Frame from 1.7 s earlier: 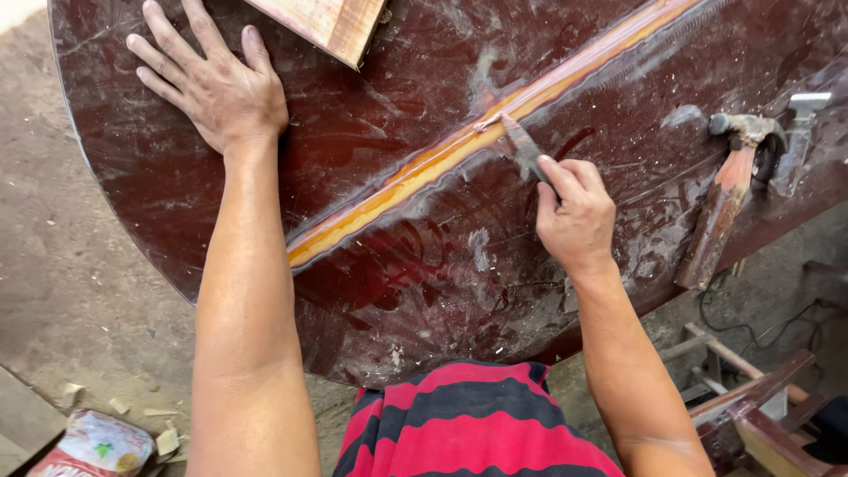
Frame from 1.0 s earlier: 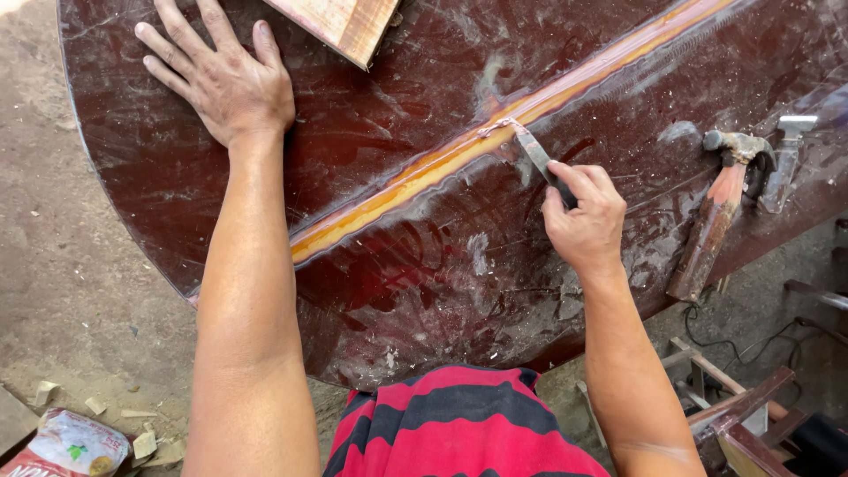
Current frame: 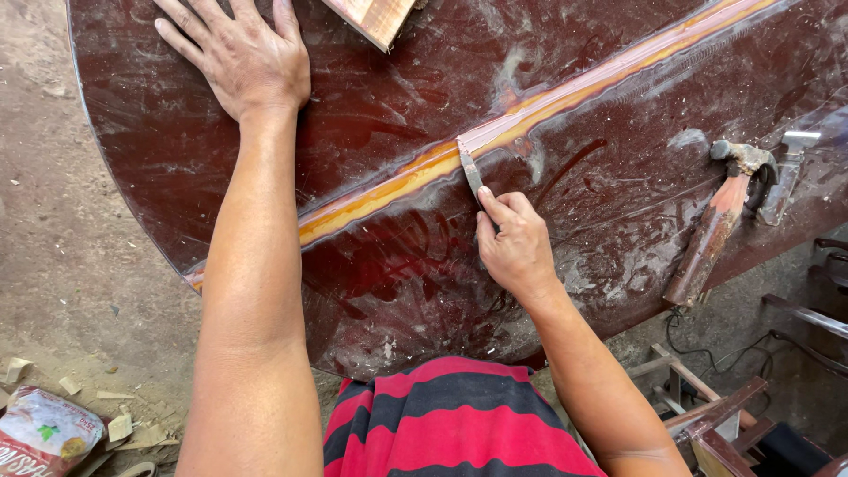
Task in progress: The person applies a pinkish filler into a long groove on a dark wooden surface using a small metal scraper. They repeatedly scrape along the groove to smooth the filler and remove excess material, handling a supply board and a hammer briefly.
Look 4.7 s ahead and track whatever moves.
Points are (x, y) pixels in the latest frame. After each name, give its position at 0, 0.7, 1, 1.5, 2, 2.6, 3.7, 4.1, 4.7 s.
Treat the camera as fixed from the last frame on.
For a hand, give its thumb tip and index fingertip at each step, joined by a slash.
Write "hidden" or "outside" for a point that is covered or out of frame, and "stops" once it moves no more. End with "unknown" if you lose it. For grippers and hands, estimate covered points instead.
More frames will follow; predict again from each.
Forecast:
small metal scraper with dark handle: (474, 180) (530, 152) (545, 147) (509, 162) (474, 178) (523, 154) (463, 177) (542, 138) (503, 162)
right hand: (481, 211)/(481, 188) (547, 184)/(538, 161) (565, 170)/(558, 149) (535, 183)/(525, 162) (505, 196)/(496, 178) (548, 177)/(539, 156) (504, 194)/(495, 171) (564, 164)/(557, 143) (527, 185)/(520, 166)

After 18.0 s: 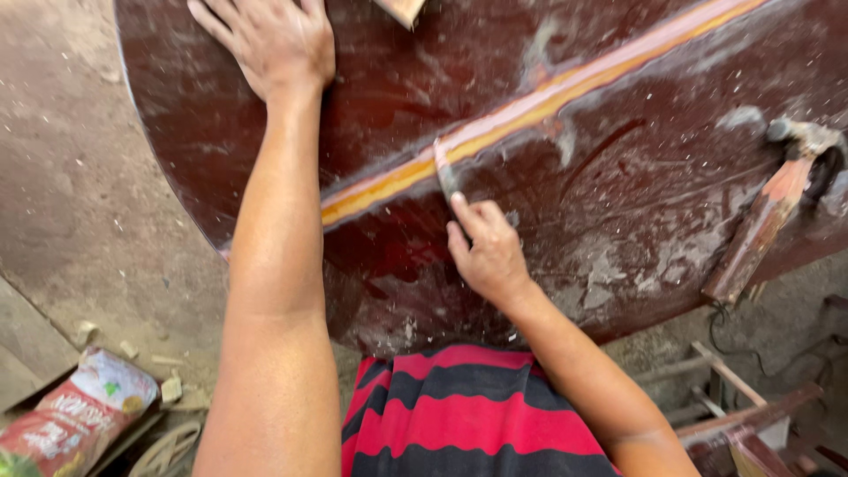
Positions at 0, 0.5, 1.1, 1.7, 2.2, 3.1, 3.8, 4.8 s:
small metal scraper with dark handle: (448, 180) (543, 177) (572, 152) (559, 154) (466, 190) (496, 168) (528, 160) (523, 170)
left hand: outside outside outside outside outside outside outside (306, 19)/outside
right hand: (451, 227)/(454, 196) (550, 209)/(549, 175) (591, 184)/(589, 153) (566, 194)/(568, 159) (485, 232)/(485, 193) (518, 204)/(513, 169) (543, 186)/(540, 154) (544, 190)/(539, 159)

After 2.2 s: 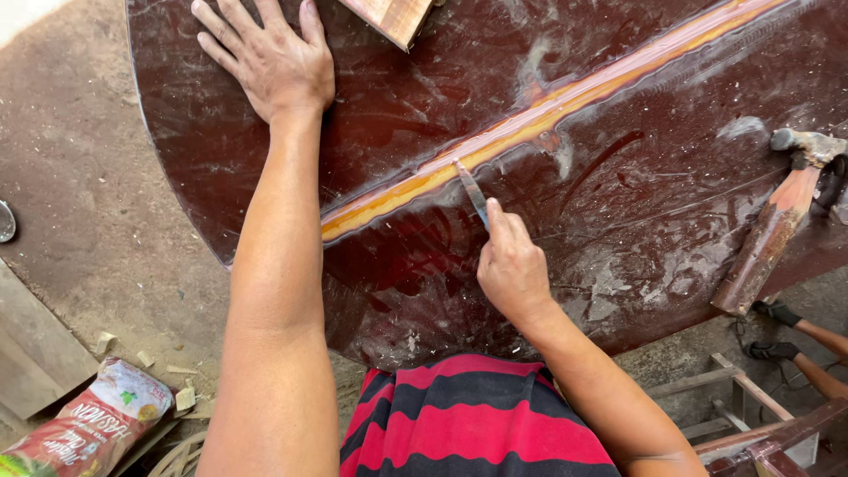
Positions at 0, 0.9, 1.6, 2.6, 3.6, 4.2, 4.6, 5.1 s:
small metal scraper with dark handle: (476, 197) (505, 175) (537, 167) (532, 177) hidden (529, 204) (530, 221) (449, 176)
left hand: (305, 4)/outside (306, 2)/outside outside (317, 35)/outside (279, 52)/(239, 29) (261, 77)/(263, 58) (358, 123)/(348, 75) (215, 67)/(163, 65)
right hand: (494, 239)/(494, 200) (528, 210)/(522, 175) (553, 192)/(549, 160) (553, 196)/(548, 166) outside (539, 230)/(533, 202) (550, 245)/(542, 223) (481, 187)/(466, 177)

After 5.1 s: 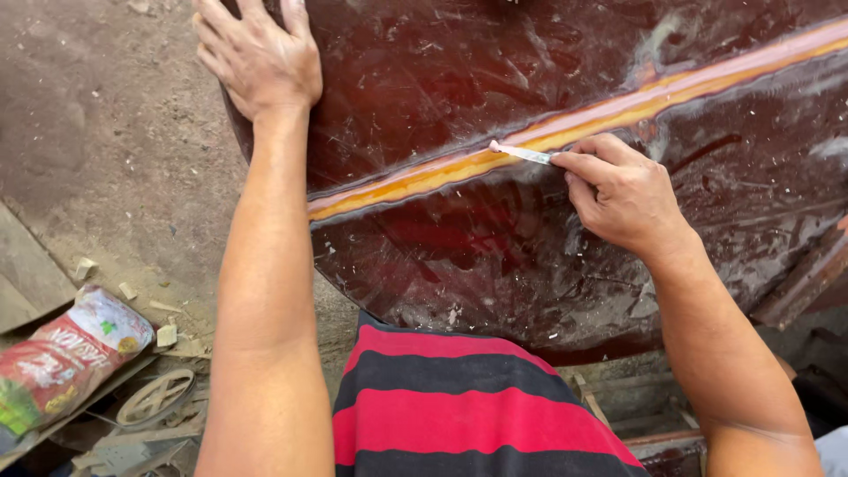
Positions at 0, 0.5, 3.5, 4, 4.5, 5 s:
small metal scraper with dark handle: (537, 156) (544, 152) (473, 170) (564, 125) (553, 129) (552, 175)
left hand: outside outside (297, 7)/(289, 26) unknown
right hand: (569, 174)/(557, 161) (582, 164)/(567, 153) (527, 189)/(486, 168) (618, 123)/(590, 116) (615, 137)/(574, 122) (567, 208)/(569, 186)

